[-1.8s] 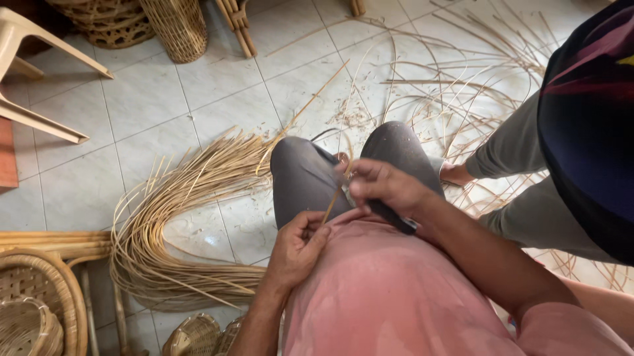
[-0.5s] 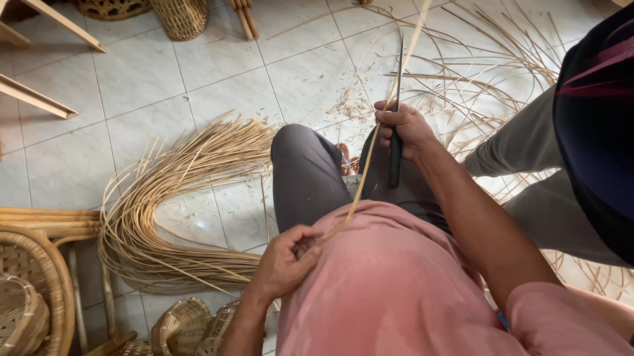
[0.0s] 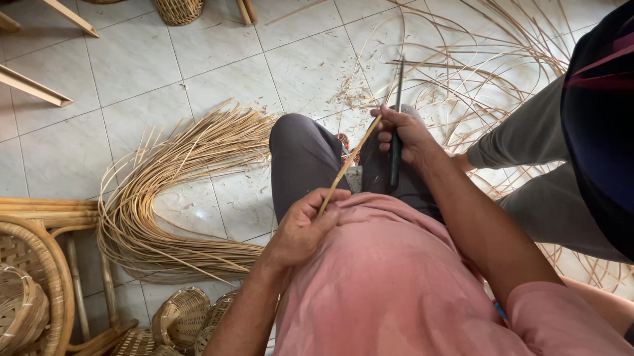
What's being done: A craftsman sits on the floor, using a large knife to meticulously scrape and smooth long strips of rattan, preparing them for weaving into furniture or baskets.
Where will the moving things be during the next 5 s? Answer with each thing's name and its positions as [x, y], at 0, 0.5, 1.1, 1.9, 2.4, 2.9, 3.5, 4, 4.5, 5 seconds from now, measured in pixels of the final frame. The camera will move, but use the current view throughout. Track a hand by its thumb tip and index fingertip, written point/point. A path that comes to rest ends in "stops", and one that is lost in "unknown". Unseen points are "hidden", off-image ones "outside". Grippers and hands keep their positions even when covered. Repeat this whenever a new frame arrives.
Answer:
large black-handled knife: [397, 117] [361, 175] [346, 177] [342, 164] [342, 189] [364, 136] [387, 138] [438, 94] [382, 125] [364, 174]
long rattan strip: [357, 150] [344, 157] [347, 153] [343, 159] [338, 159] [350, 150] [350, 162] [345, 130] [331, 149] [360, 139]
left hand: [336, 210]/[347, 194] [331, 192]/[344, 199] [338, 182]/[343, 187] [330, 179]/[334, 181] [328, 179]/[336, 168] [327, 191]/[331, 181] [320, 204]/[328, 193] [94, 186]/[101, 201] [253, 150]/[253, 129] [342, 162]/[351, 165]
right hand: [380, 104]/[375, 113] [361, 166]/[346, 153] [352, 185]/[337, 159] [344, 175]/[335, 162] [344, 197]/[326, 172] [368, 142]/[358, 124] [376, 138]/[367, 121] [442, 92]/[431, 86] [386, 120]/[381, 116] [355, 161]/[342, 140]

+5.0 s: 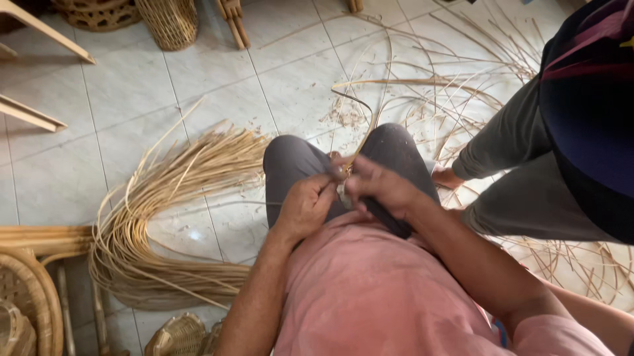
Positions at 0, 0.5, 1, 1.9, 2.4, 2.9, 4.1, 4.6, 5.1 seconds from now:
large black-handled knife: [357, 194] [376, 168] [369, 189] [376, 136] [363, 143] [357, 155] [356, 170] [348, 171] [337, 199]
long rattan strip: [352, 160] [348, 173] [340, 183] [347, 177] [342, 170] [337, 183] [340, 177] stops
left hand: [336, 183]/[344, 185] [320, 212]/[332, 202] [313, 219]/[327, 214] [290, 244]/[302, 237] [295, 236]/[308, 239] [286, 246]/[296, 246] [308, 218]/[317, 214] [328, 189]/[335, 189] [324, 196]/[330, 215]
right hand: [347, 182]/[335, 161] [364, 163]/[358, 148] [353, 180]/[343, 162] [379, 145]/[367, 128] [367, 146]/[357, 137] [354, 154]/[354, 155] [357, 170]/[351, 161] [345, 170]/[344, 163] [338, 202]/[331, 190]

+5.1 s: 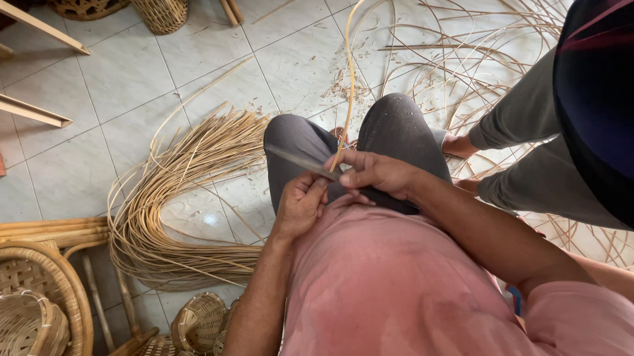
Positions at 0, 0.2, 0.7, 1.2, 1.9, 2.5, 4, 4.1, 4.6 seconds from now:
large black-handled knife: [339, 178] [352, 154] [338, 171] [337, 172] [370, 153] [360, 163] [368, 137] [369, 136] [362, 154]
long rattan strip: [339, 153] [339, 155] [336, 150] [338, 151] [341, 153] [342, 157] [359, 162] [358, 161] [343, 150]
left hand: [325, 175]/[333, 194] [323, 182]/[335, 181] [330, 170]/[341, 179] [335, 172]/[335, 193] [322, 179]/[330, 178] [326, 191]/[339, 186] [259, 109]/[270, 112] [271, 118]/[262, 108] [326, 181]/[334, 180]
right hand: [340, 181]/[332, 169] [352, 152]/[345, 142] [337, 173]/[323, 151] [338, 177]/[324, 157] [362, 141]/[356, 133] [352, 155]/[343, 145] [352, 155]/[348, 145] [351, 151]/[349, 141] [348, 127]/[339, 135]

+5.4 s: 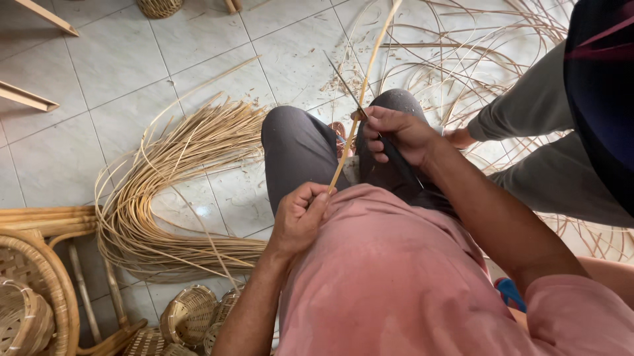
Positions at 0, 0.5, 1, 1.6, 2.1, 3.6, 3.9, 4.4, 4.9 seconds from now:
large black-handled knife: [371, 123] [357, 152] [390, 88] [374, 122] [362, 131] [350, 157] [341, 167] [343, 167] [341, 171]
long rattan strip: [349, 143] [345, 154] [358, 141] [354, 151] [335, 138] [345, 141] [341, 143] stops
left hand: [325, 194]/[334, 193] [320, 202]/[330, 199] [305, 230]/[314, 230] [298, 233]/[308, 221] [321, 175]/[329, 176] [340, 169]/[341, 160] [354, 156]/[361, 178] [335, 167]/[339, 183] [330, 173]/[335, 188]
right hand: [370, 120]/[359, 117] [353, 149]/[349, 145] [371, 90]/[371, 89] [355, 122]/[360, 123] [355, 118]/[339, 130] [344, 159]/[344, 150] [343, 174]/[324, 150] [343, 174]/[326, 149] [340, 180]/[322, 152]

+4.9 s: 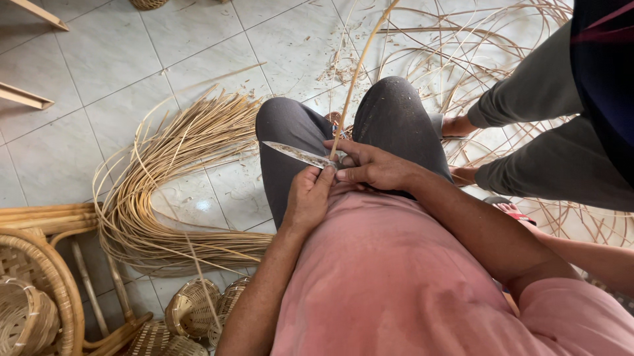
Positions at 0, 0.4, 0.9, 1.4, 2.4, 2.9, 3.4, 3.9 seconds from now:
large black-handled knife: [339, 166] [339, 162] [342, 167] [353, 128] [331, 143] [381, 67] [335, 131] [396, 67]
long rattan strip: [336, 141] [337, 140] [338, 137] [340, 135] [315, 137] [316, 141] [315, 140] [308, 135]
left hand: [328, 168]/[333, 183] [327, 161]/[331, 174] [324, 177]/[336, 190] [320, 186]/[334, 182] [305, 186]/[317, 180] [302, 200]/[314, 194] [303, 203]/[314, 197] [293, 212]/[305, 205]
right hand: [338, 175]/[320, 147] [335, 170]/[323, 151] [337, 174]/[324, 154] [346, 134]/[344, 131] [314, 158]/[318, 157] [373, 88]/[373, 85] [316, 134]/[321, 148] [371, 74]/[387, 84]

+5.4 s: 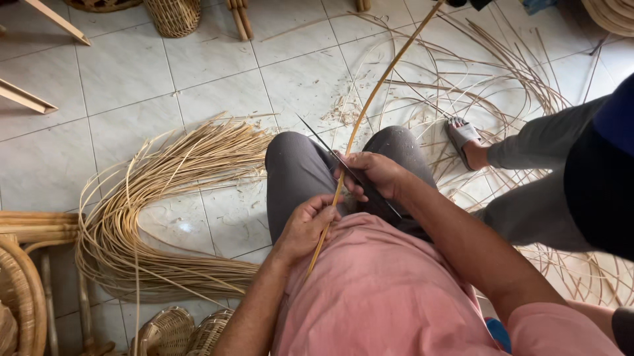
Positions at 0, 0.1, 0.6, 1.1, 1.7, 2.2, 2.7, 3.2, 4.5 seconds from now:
large black-handled knife: [349, 168] [350, 172] [349, 168] [348, 175] [337, 198] [336, 182] [341, 179] [338, 181] [336, 211]
long rattan strip: [344, 166] [344, 171] [344, 174] [342, 181] [337, 192] [334, 192] [337, 193] [337, 187] [335, 187]
left hand: [334, 211]/[343, 200] [327, 215]/[341, 201] [315, 210]/[322, 210] [317, 210]/[313, 219] [204, 119]/[206, 132] [283, 234]/[290, 202] [313, 258]/[318, 262] [325, 226]/[327, 237] [263, 134]/[266, 140]
right hand: [341, 157]/[343, 174] [341, 155]/[339, 174] [342, 155]/[337, 174] [338, 160]/[336, 179] [328, 189]/[335, 202] [330, 175]/[338, 189] [334, 167]/[344, 182] [331, 172]/[334, 187] [322, 200]/[336, 216]

